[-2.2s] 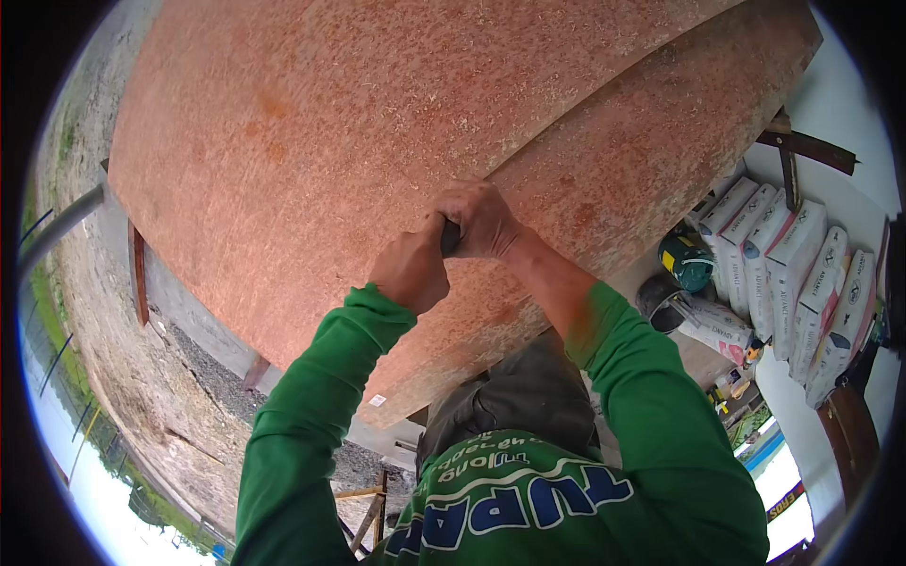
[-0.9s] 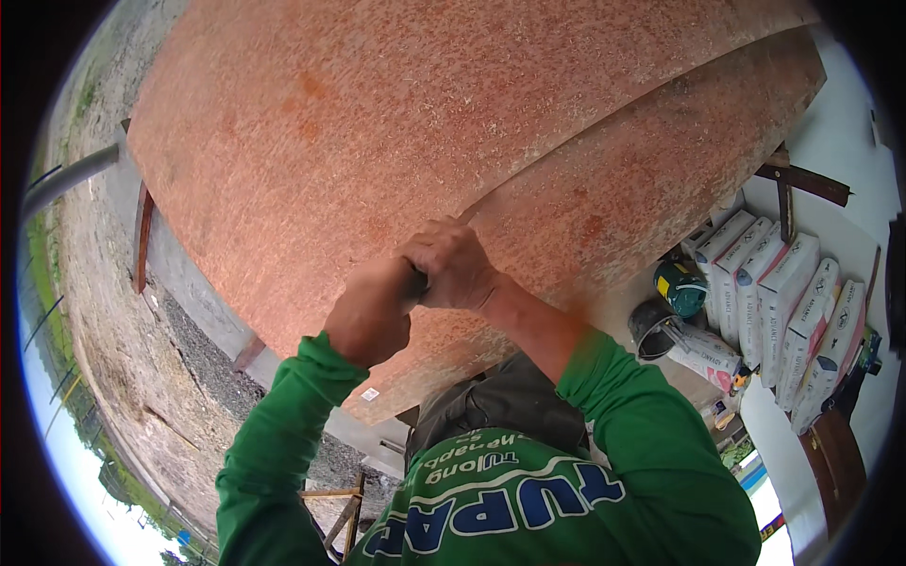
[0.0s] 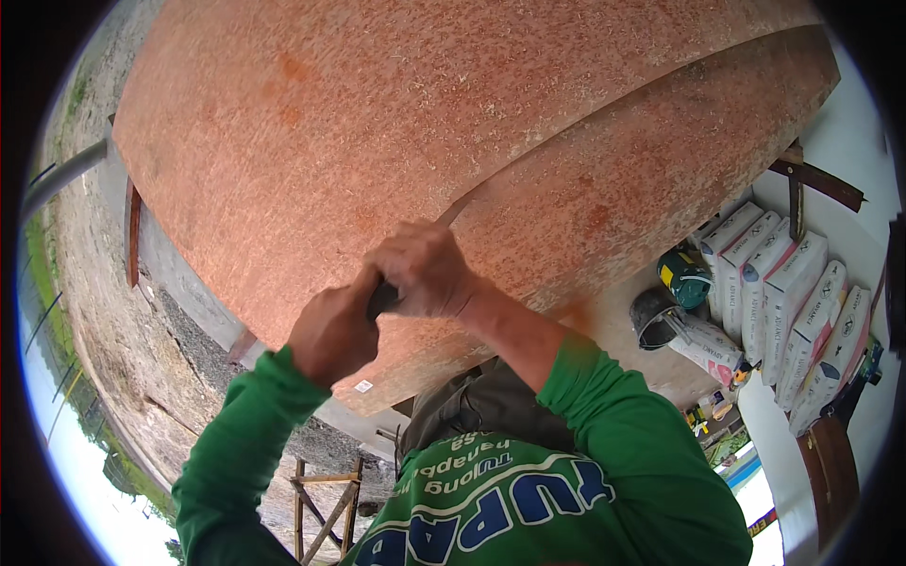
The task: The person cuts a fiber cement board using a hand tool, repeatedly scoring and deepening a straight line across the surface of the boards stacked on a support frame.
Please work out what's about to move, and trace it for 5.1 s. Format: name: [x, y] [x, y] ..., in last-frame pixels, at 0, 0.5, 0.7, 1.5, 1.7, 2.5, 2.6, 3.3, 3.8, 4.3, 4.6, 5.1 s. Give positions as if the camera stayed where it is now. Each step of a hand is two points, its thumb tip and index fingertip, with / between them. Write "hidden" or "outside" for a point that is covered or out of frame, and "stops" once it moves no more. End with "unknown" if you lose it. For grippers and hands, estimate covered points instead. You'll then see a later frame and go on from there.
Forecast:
hand saw with black handle: [385, 294] [374, 308] [429, 239] [475, 198] [485, 197] [450, 225] [458, 222] [286, 433] [383, 299] [431, 228] [343, 344] [365, 310]
left hand: [372, 305]/[377, 286] [322, 405]/[314, 381] [403, 257]/[410, 233] [462, 210]/[462, 181] [468, 217]/[466, 190] [447, 250]/[450, 206] [453, 246]/[455, 205] [303, 423]/[293, 384] [370, 334]/[356, 280] [411, 243]/[413, 211] [315, 389]/[311, 346] [328, 348]/[330, 311]
right hand: [372, 288]/[382, 270] [317, 380]/[319, 368] [403, 241]/[415, 224] [458, 190]/[459, 172] [466, 188]/[469, 165] [441, 209]/[445, 194] [449, 205]/[453, 190] [290, 382]/[290, 373] [507, 205]/[535, 151] [566, 142]/[602, 121] [578, 151]/[613, 132] unknown

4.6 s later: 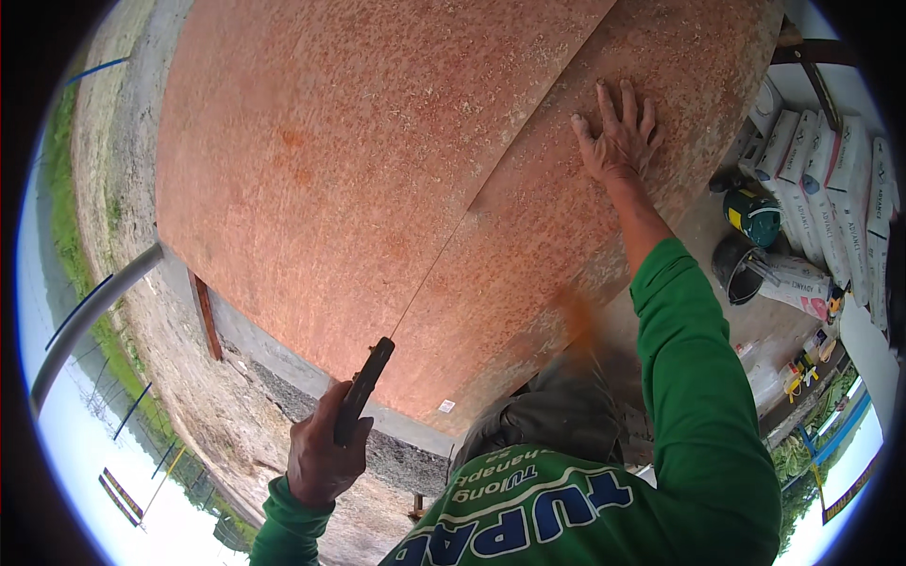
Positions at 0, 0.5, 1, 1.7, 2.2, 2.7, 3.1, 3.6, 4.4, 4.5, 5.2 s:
hand saw with black handle: [374, 368] [390, 332] [437, 249] [439, 244] [438, 263] [438, 263] [438, 263] [438, 263] [385, 298] [344, 402] [405, 336]
left hand: [368, 416]/[355, 376] [377, 376]/[369, 342] [432, 283]/[425, 251] [451, 277]/[431, 243] [405, 414]/[399, 423] [430, 398]/[422, 403] [371, 388]/[355, 382] [405, 256]/[387, 226] [387, 314]/[380, 274] [361, 412]/[352, 378] [376, 453]/[357, 432]

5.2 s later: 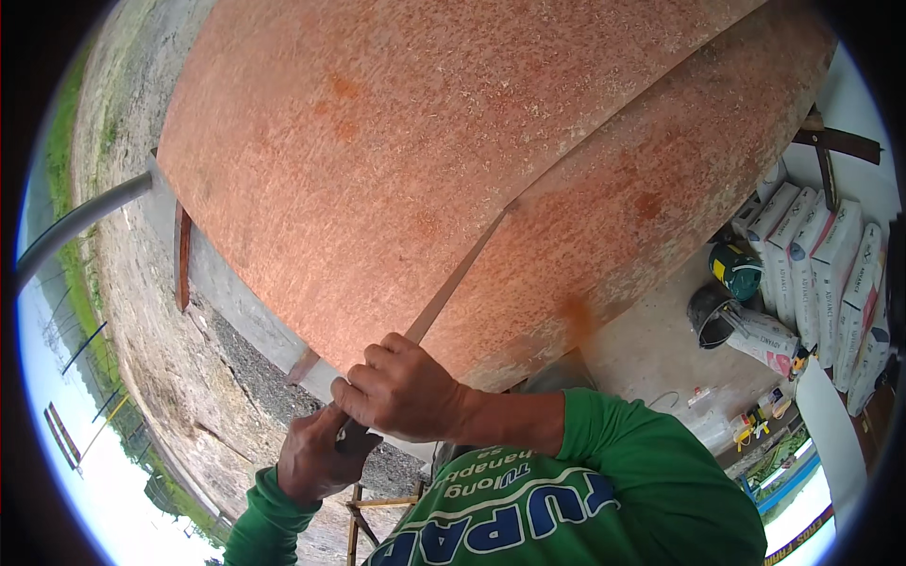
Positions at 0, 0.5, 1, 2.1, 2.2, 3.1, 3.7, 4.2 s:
hand saw with black handle: [429, 316] [486, 241] [488, 251] [481, 253] [446, 314] [456, 285] [477, 253] [479, 246]
left hand: [376, 434]/[360, 410] [439, 345]/[430, 321] [472, 268]/[475, 246] [457, 287]/[462, 259] [433, 332]/[434, 304] [436, 302]/[445, 276] [457, 272]/[464, 249] [413, 343]/[422, 316]
right hand: [358, 395]/[355, 381] [436, 318]/[427, 297] [471, 246]/[474, 230] [460, 261]/[461, 240] [435, 309]/[427, 283] [437, 282]/[443, 259] [458, 255]/[466, 234] [422, 319]/[415, 293]

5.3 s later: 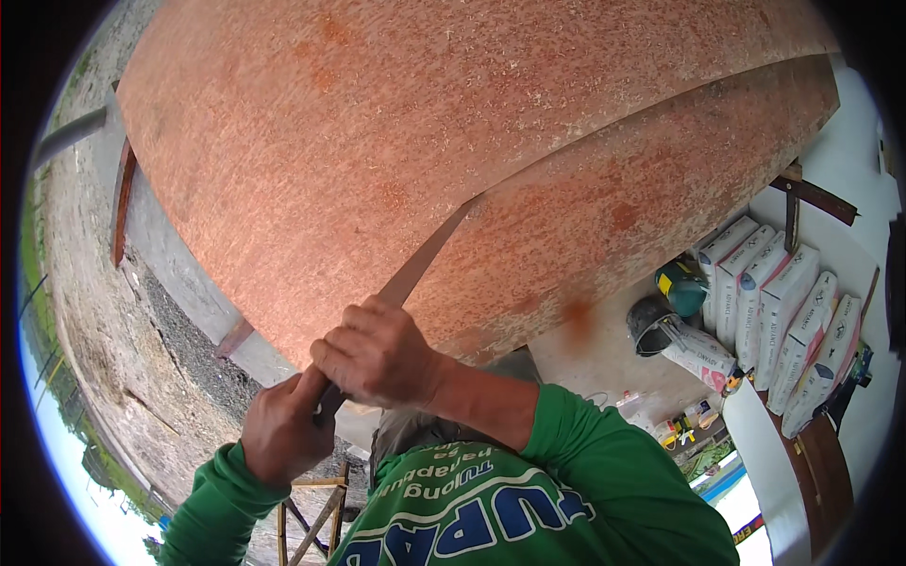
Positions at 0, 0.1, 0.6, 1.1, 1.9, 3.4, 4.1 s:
hand saw with black handle: [403, 280] [401, 289] [414, 272] [389, 302] [437, 239] [396, 282] [431, 259]
left hand: [344, 371]/[349, 347] [377, 315]/[388, 288] [348, 363]/[351, 340] [327, 394]/[328, 371] [402, 267]/[409, 245] [331, 372]/[336, 350] [399, 273]/[409, 250]
right hand: [344, 340]/[347, 324] [379, 288]/[386, 272] [352, 336]/[350, 316] [327, 368]/[321, 350] [403, 246]/[414, 230] [336, 349]/[331, 332] [399, 257]/[402, 243]

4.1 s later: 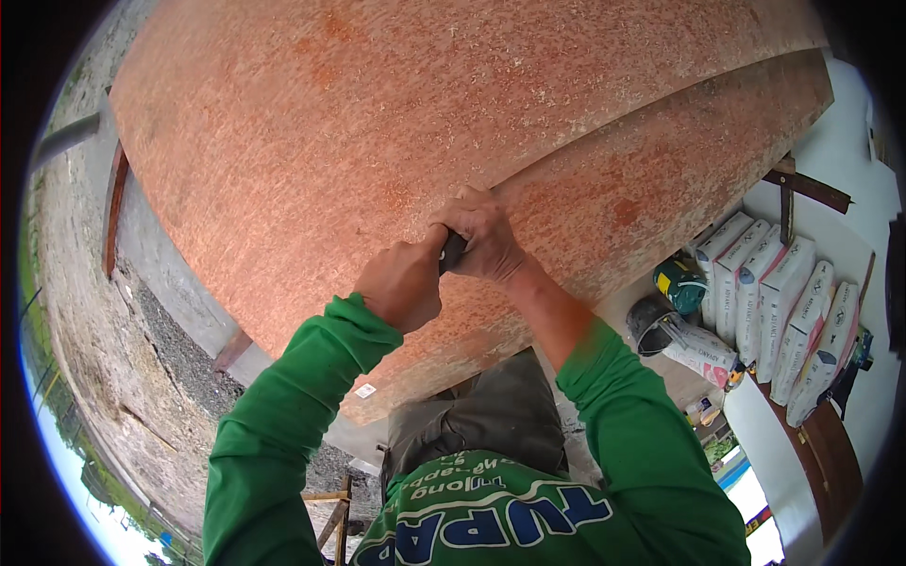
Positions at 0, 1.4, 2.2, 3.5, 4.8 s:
hand saw with black handle: [453, 249] [387, 320] [450, 236] stops
large reddish-brown board: [429, 134] [429, 134] [429, 134] [503, 64] [448, 78]
left hand: [422, 260]/[433, 238] [296, 403]/[302, 361] [414, 252]/[422, 222] [285, 311]/[296, 310] [348, 327]/[334, 303]
right hand: [424, 244]/[427, 229] [291, 365]/[302, 355] [411, 238]/[427, 219] [618, 260]/[611, 271] [505, 346]/[510, 346]

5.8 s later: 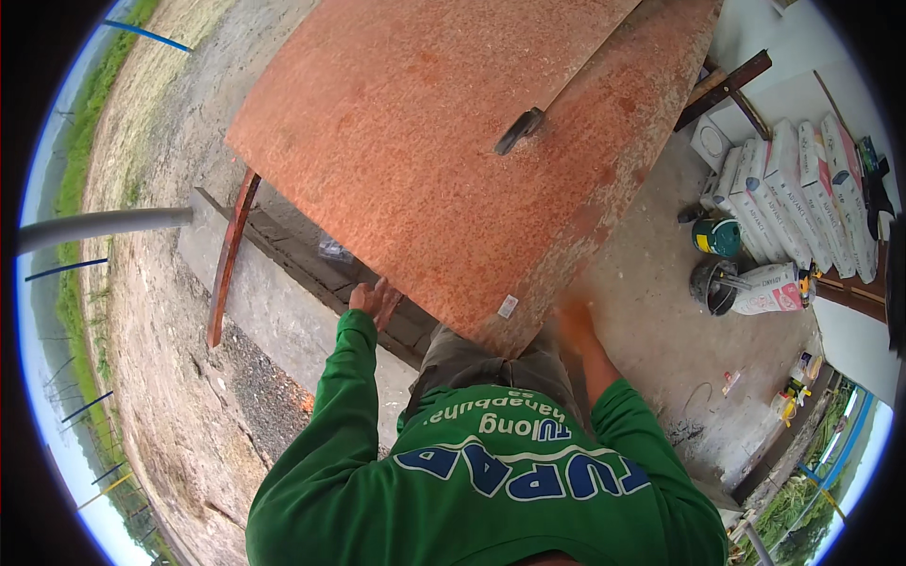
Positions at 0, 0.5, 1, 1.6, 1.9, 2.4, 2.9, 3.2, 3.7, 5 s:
hand saw with black handle: [522, 129] [522, 129] [522, 129] [522, 129] [522, 129] [507, 120] [486, 158] [502, 142] [478, 177] [503, 161]
large reddish-brown board: [474, 120] [451, 143] [453, 142] [462, 124] stops
left hand: [382, 278]/[376, 284] [346, 241]/[351, 249] [344, 252]/[343, 258] [346, 258]/[324, 262] [520, 141]/[488, 109] [492, 152]/[493, 124] [461, 224]/[458, 186] [477, 218]/[473, 196] [447, 258]/[445, 226] [497, 188]/[494, 168]
right hand: [545, 307]/[564, 294] [541, 293]/[579, 306] [546, 298]/[582, 310] [533, 320]/[573, 319] [531, 314]/[571, 311] [530, 310]/[569, 310] [452, 202]/[462, 172] [473, 166]/[470, 181] [446, 202]/[451, 213] [497, 135]/[500, 151]

